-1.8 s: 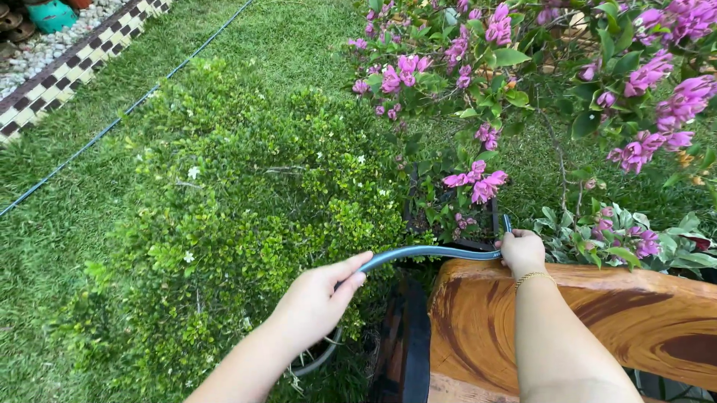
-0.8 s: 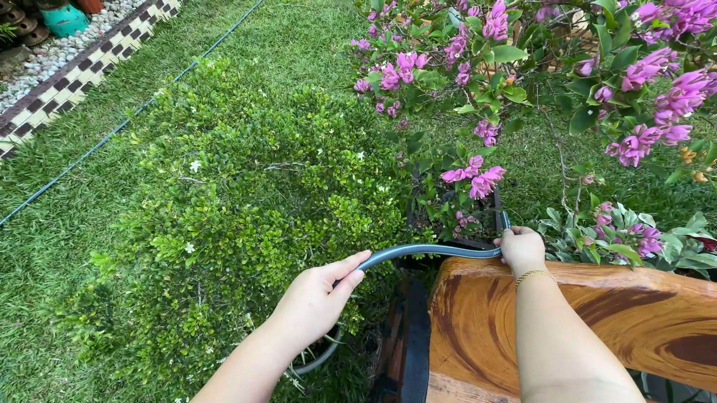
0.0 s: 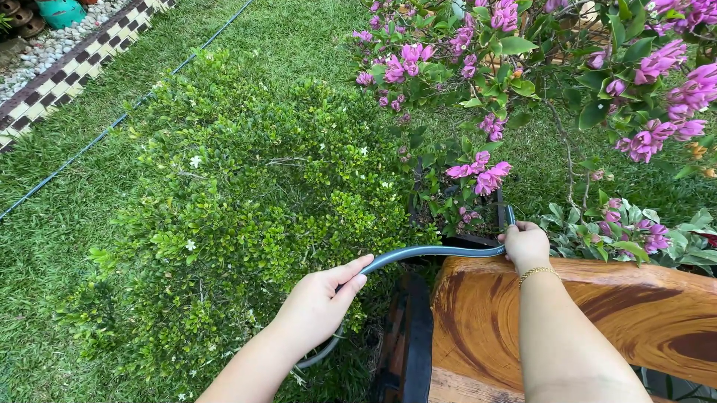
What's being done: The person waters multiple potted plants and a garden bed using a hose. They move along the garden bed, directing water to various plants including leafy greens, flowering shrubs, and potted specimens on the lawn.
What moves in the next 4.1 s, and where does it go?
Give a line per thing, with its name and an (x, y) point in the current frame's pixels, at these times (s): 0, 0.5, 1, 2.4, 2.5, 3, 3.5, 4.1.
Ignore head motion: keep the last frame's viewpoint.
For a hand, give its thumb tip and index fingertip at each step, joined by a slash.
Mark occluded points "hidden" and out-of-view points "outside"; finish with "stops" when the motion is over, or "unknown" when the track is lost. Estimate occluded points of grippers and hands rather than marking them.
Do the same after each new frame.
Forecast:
blue garden hose: (423, 251) (424, 253) (424, 254) (428, 267) (428, 267) (427, 267) (428, 266) (433, 260)
left hand: (361, 282)/(374, 260) (361, 284)/(374, 262) (361, 287)/(374, 265) (364, 296)/(377, 272) stops
right hand: (513, 226)/(514, 223) (513, 227)/(514, 224) (513, 227)/(514, 224) (503, 224)/(499, 217) (503, 224)/(499, 217) (503, 224)/(499, 216) (506, 225)/(502, 219) (519, 225)/(519, 222)

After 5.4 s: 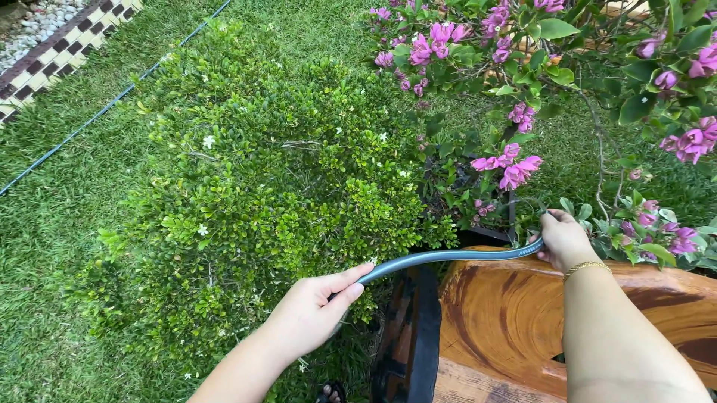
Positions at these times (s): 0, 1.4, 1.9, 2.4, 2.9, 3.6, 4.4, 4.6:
right hand: (546, 216)/(544, 213) (530, 219)/(527, 215) stops

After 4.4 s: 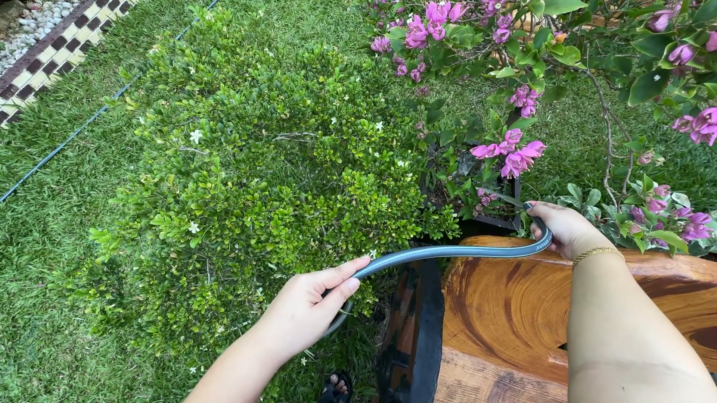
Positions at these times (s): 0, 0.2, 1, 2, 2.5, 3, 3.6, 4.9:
blue garden hose: (437, 251) (437, 251) (437, 252) (439, 254) (455, 249) (428, 251) (200, 197) outside
left hand: (355, 286)/(369, 259) (355, 287)/(369, 259) (355, 287)/(372, 260) (359, 290)/(375, 264) (370, 285)/(385, 262) (356, 286)/(373, 260) (25, 303)/(42, 261) outside
right hand: (530, 210)/(525, 204) (529, 211)/(526, 205) (530, 209)/(523, 205) (531, 208)/(525, 207) (536, 201)/(541, 219) unknown

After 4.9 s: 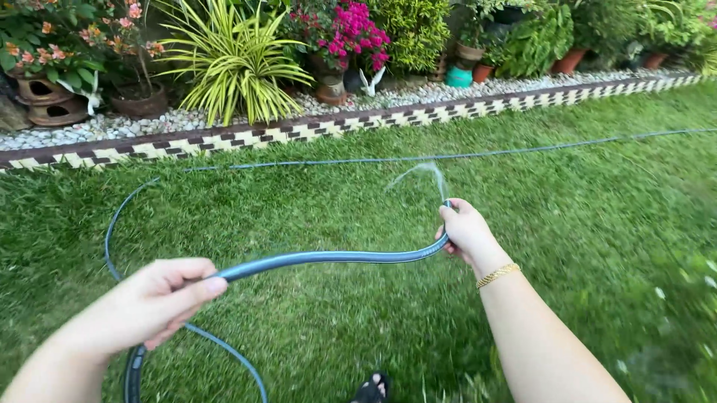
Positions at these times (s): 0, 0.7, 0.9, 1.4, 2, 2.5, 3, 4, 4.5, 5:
blue garden hose: (330, 256) (423, 155) (439, 132) (518, 102) (617, 96) (675, 92) outside outside outside outside
left hand: (221, 289)/(206, 310) (357, 153)/(365, 144) (380, 127)/(386, 120) (474, 83)/(476, 82) (581, 79)/(581, 81) (642, 76)/(642, 78) outside outside outside outside
right hand: (444, 211)/(443, 205) (507, 144)/(507, 144) (516, 127)/(519, 127) (587, 114)/(591, 116) (678, 111)/(676, 112) outside outside outside outside outside

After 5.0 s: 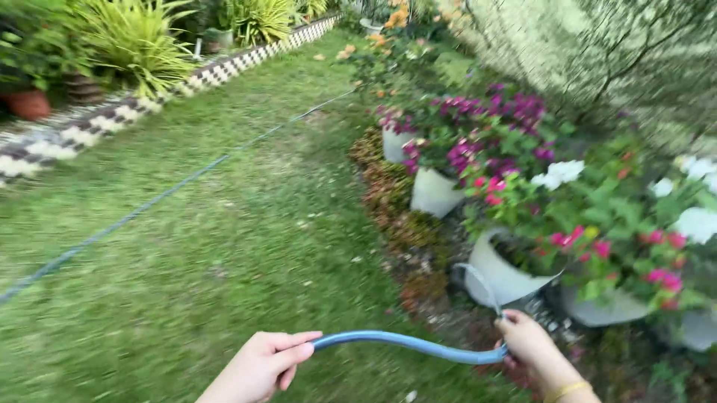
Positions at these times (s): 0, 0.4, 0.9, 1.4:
blue garden hose: (401, 339) (492, 300) (546, 301) (591, 337)
left hand: (314, 350)/(328, 341) (447, 287)/(449, 295) (518, 305)/(513, 299) (549, 365)/(535, 353)
right hand: (502, 323)/(501, 316) (563, 311)/(559, 314) (590, 288)/(584, 286) (636, 302)/(626, 292)

